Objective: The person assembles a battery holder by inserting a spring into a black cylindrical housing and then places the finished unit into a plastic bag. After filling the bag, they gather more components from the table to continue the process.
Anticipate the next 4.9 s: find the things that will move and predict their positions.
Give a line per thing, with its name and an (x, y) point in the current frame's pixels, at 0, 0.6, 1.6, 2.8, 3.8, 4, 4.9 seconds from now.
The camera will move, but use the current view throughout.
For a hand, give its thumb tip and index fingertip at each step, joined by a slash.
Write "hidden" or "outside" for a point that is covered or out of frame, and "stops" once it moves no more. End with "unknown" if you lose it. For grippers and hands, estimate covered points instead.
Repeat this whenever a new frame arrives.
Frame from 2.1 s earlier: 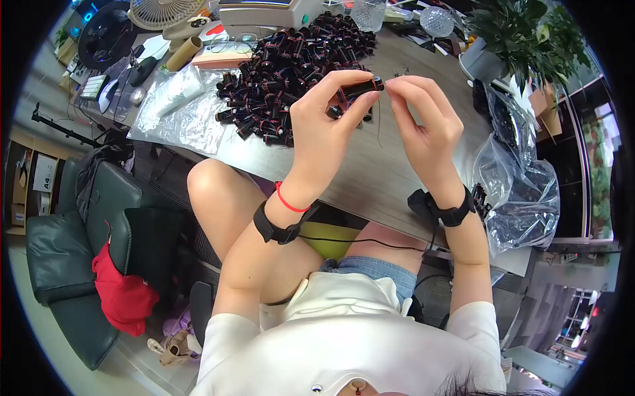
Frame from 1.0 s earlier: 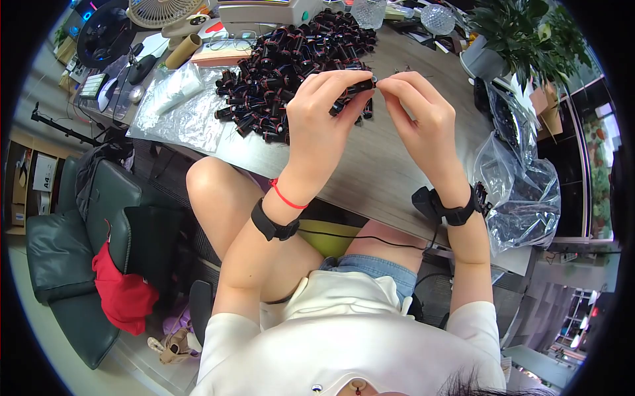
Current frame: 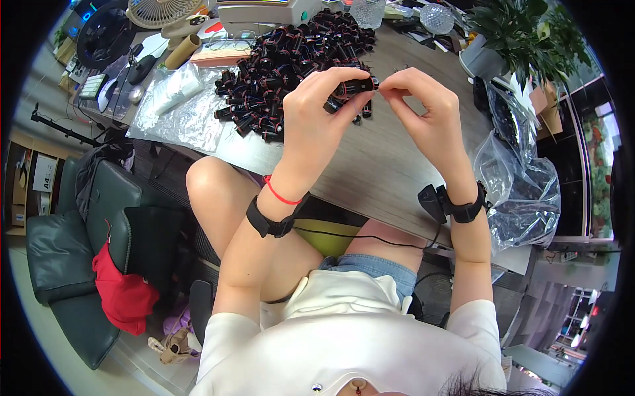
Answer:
right hand: (392, 96)/(385, 86) (388, 97)/(383, 84) (389, 97)/(384, 83) (399, 86)/(389, 66) (396, 94)/(381, 71) (393, 96)/(379, 66) (391, 96)/(384, 78)

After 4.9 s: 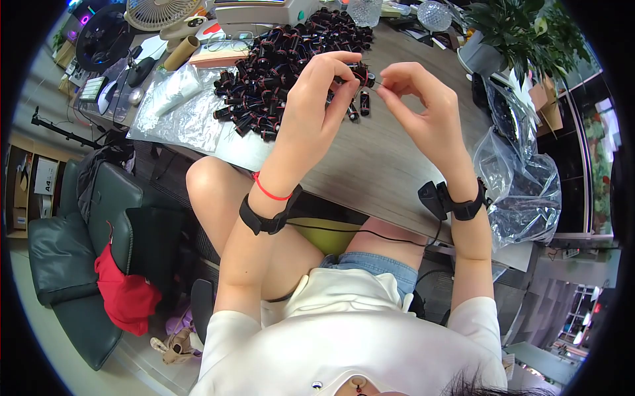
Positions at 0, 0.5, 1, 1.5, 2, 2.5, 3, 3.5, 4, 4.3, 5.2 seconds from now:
black cylindrical battery holder: (357, 75) (361, 81) (359, 87) (368, 80) (360, 88) (354, 88) (360, 88) (361, 83) stops
left hand: (352, 85)/(351, 75) (349, 82)/(348, 77) (346, 83)/(341, 81) (328, 72)/(318, 69) (363, 98)/(360, 78) (363, 95)/(354, 79) (366, 97)/(363, 79) (366, 94)/(362, 79) (357, 91)/(356, 76) (356, 91)/(356, 79) (357, 93)/(357, 82)
right hand: (387, 93)/(379, 75) (382, 89)/(378, 85) (364, 93)/(359, 83) (380, 83)/(381, 75) (381, 82)/(379, 72) (376, 92)/(376, 80) (370, 94)/(375, 77) (404, 74)/(399, 57) (396, 83)/(382, 67) (389, 86)/(379, 73) (391, 86)/(382, 78)

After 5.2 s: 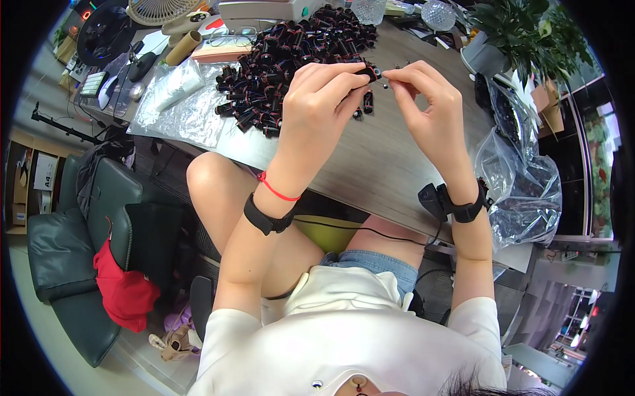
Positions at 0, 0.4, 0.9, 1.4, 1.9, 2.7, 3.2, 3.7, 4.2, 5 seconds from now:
black cylindrical battery holder: (364, 75) (365, 75) (366, 76) (367, 76) (368, 82) (359, 83) (355, 94) (363, 96) (354, 90) (362, 101)
right hand: (396, 84)/(388, 75) (394, 86)/(386, 78) (395, 85)/(393, 76) (390, 85)/(386, 80) (386, 90)/(379, 70) (378, 99)/(369, 85) (378, 106)/(371, 99) (383, 99)/(379, 93) (387, 87)/(380, 87) (389, 95)/(385, 93)

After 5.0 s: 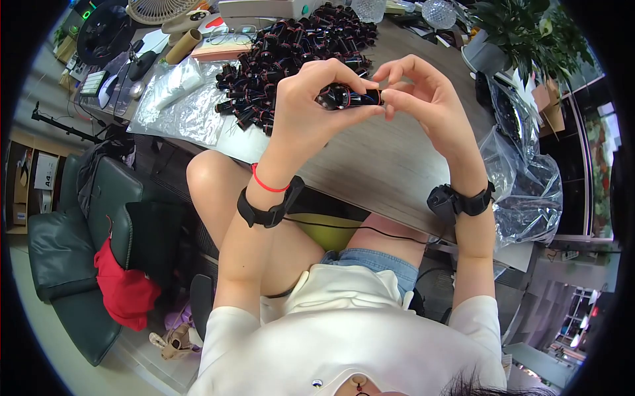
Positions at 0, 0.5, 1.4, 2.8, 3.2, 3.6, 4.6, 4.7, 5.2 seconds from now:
left hand: (370, 109)/(356, 89) (372, 102)/(361, 89) (366, 94)/(360, 83) (369, 96)/(362, 89) (370, 97)/(357, 86) (376, 92)/(354, 74) (374, 98)/(355, 78) (372, 99)/(355, 79) unknown
right hand: (389, 92)/(385, 91) (382, 90)/(368, 79) (389, 92)/(383, 80) (390, 95)/(389, 86) (382, 94)/(378, 82) (389, 91)/(389, 77) (391, 89)/(389, 84) (395, 91)/(393, 83) (387, 92)/(385, 88)

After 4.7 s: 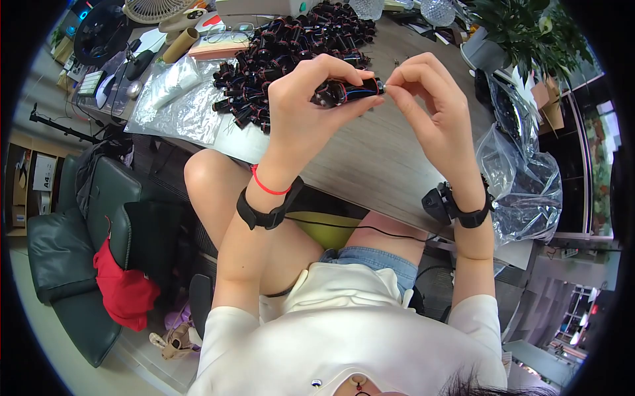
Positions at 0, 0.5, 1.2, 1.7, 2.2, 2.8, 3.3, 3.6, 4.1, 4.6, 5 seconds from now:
black cylindrical battery holder: (360, 90) (358, 89) (366, 95) (364, 92) (365, 97) (360, 95) (363, 93) (364, 93) (379, 85) (367, 85) (368, 82)
right hand: (394, 88)/(392, 81) (387, 89)/(385, 85) (394, 92)/(395, 86) (395, 89)/(395, 84) (389, 93)/(389, 90) (382, 85)/(368, 77) (386, 88)/(372, 75) (386, 89)/(377, 77) (389, 84)/(383, 71) (387, 84)/(378, 68) (389, 84)/(381, 66)

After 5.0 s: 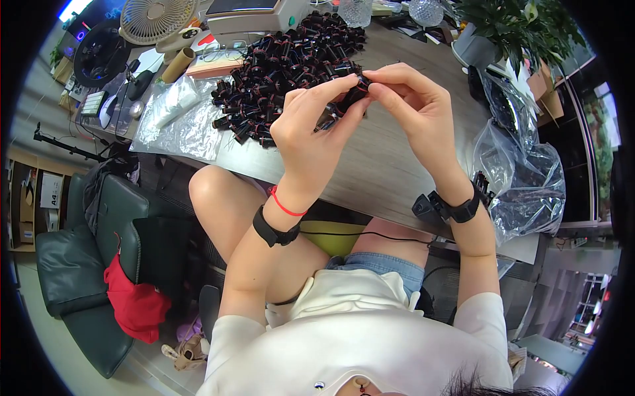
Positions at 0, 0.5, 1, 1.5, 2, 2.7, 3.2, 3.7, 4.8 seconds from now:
black cylindrical battery holder: (352, 93) (353, 92) (355, 91) (288, 82) hidden hidden hidden hidden hidden
black cylindrical battery holder: hidden hidden hidden (458, 194) (441, 155) (363, 75) (339, 76) (329, 67) (322, 76)
left hand: (360, 101)/(353, 78) (364, 99)/(354, 77) (363, 101)/(353, 75) (308, 67)/(310, 58) (291, 60)/(284, 33) (331, 75)/(298, 28) (348, 93)/(337, 57) (340, 80)/(335, 57) (336, 72)/(339, 70)
right hand: (373, 92)/(363, 76) (374, 88)/(365, 77) (374, 89)/(366, 78) (441, 79)/(435, 73) (435, 166)/(436, 150) (365, 64)/(374, 55) (370, 63)/(374, 58) (403, 81)/(406, 78) (358, 73)/(366, 53)

